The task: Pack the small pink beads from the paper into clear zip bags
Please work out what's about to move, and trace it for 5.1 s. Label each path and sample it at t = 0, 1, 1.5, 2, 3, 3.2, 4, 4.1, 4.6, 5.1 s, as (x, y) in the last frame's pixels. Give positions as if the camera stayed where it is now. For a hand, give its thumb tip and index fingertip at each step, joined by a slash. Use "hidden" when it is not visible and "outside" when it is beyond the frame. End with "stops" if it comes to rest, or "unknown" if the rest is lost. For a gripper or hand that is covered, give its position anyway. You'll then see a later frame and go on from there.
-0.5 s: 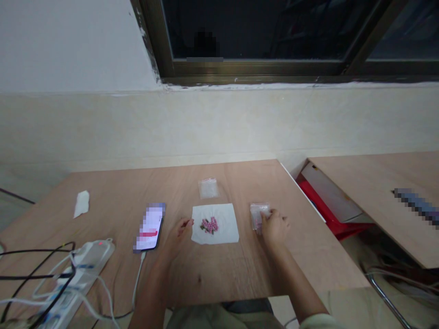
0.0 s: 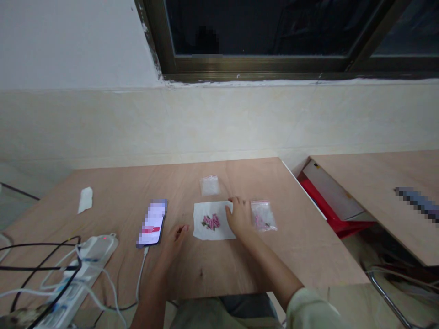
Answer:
clear zip bag: (210, 186) (211, 186) (211, 223) (206, 225) (201, 219) (195, 223) (196, 228) (196, 226) stops
left hand: (188, 227)/(189, 230) (187, 225)/(189, 224) (205, 226)/(201, 231) (206, 223)/(202, 227) (205, 228)/(200, 209) (201, 232)/(196, 213) (201, 239)/(198, 220) (202, 237)/(198, 219) (204, 235)/(199, 218) (205, 233)/(198, 217)
right hand: (230, 205)/(229, 199) (221, 184)/(215, 186) (223, 217)/(226, 216) (209, 219)/(207, 223) (215, 211)/(215, 215) (220, 224)/(220, 223) (219, 223)/(218, 221) (219, 223)/(217, 221) (219, 219)/(220, 221) (213, 220)/(213, 221)

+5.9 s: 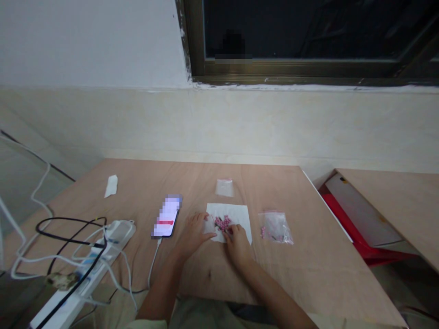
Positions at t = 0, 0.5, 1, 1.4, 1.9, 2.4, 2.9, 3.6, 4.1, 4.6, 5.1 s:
right hand: (227, 231)/(226, 230) (226, 220)/(224, 220) (231, 221)/(230, 222) (226, 226)/(228, 225) (225, 221)/(223, 221) (226, 224)/(224, 224) (228, 217)/(228, 218) (225, 216)/(224, 215) (221, 213)/(220, 215) (230, 221)/(230, 220) (230, 222)/(230, 220)

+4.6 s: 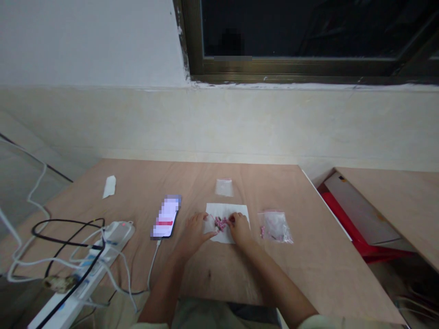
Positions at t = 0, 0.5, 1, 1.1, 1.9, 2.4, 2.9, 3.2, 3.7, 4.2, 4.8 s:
left hand: (215, 234)/(209, 217) (216, 236)/(210, 219) (218, 227)/(213, 212) (217, 227)/(212, 211) (214, 232)/(209, 215) (208, 221)/(204, 213) (208, 224)/(207, 228) (208, 223)/(207, 225) (209, 216)/(211, 215) (208, 221)/(211, 220) (209, 222)/(211, 219)
right hand: (229, 221)/(229, 220) (229, 221)/(230, 220) (222, 213)/(222, 213) (222, 214)/(222, 212) (229, 222)/(229, 222) (219, 221)/(224, 213) (223, 228)/(222, 220) (223, 228)/(220, 220) (221, 225)/(218, 219) (221, 224)/(219, 224) (219, 224)/(219, 225)

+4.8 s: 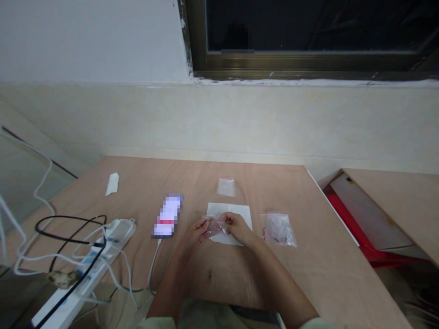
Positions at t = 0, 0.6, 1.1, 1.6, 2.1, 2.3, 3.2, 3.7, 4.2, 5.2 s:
clear zip bag: (215, 226) (213, 225) (203, 222) (209, 212) (216, 217) (218, 223) (222, 227) (225, 235) (227, 222) (228, 221)
left hand: (210, 223)/(213, 219) (209, 222)/(212, 220) (202, 219)/(204, 218) (207, 217)/(208, 212) (214, 224)/(217, 219) (216, 230)/(217, 222) (215, 216)/(215, 219) (217, 223)/(217, 224) (216, 215)/(217, 218) (219, 215)/(219, 220)
right hand: (221, 225)/(221, 225) (221, 221)/(221, 224) (233, 219)/(231, 219) (233, 216)/(229, 216) (230, 212)/(228, 214) (230, 213)/(231, 218) (228, 217)/(229, 222) (228, 220)/(228, 225) (233, 213)/(231, 218) (231, 213)/(229, 220)

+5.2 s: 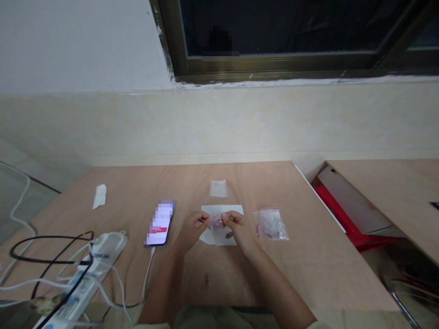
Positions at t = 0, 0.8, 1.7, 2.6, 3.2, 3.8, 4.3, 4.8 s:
clear zip bag: (217, 224) (264, 223) stops
clear zip bag: (218, 188) (218, 188) (226, 194) (222, 227) (222, 224) (210, 228) (209, 224) (202, 229)
left hand: (211, 218)/(212, 222) (194, 234)/(196, 235) (196, 226)/(198, 221) (210, 228)/(213, 229) (210, 225)/(212, 228) (197, 229)/(197, 233) (205, 228)/(213, 216) (208, 239)/(205, 222)
right hand: (222, 215)/(220, 222) (264, 215)/(272, 212) (237, 196)/(234, 197) (234, 221)/(232, 224) (230, 215)/(233, 214) (218, 231)/(217, 237) (217, 223)/(217, 232) (232, 224)/(232, 220)

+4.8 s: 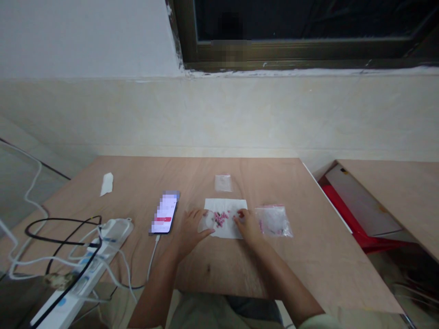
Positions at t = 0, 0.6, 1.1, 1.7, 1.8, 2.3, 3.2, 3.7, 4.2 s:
left hand: (212, 230)/(209, 214) (215, 223)/(211, 208) (214, 225)/(210, 211) (214, 228)/(209, 213) (215, 227)/(209, 211) (213, 224)/(209, 209) (210, 226)/(205, 211) (214, 221)/(210, 208) (207, 225)/(202, 211)
right hand: (236, 217)/(236, 214) (223, 208)/(221, 207) (223, 211)/(222, 210) (224, 214)/(222, 216) (222, 214)/(221, 213) (225, 213)/(223, 215) (224, 215)/(224, 217) (219, 209)/(218, 211) (218, 214)/(218, 214)

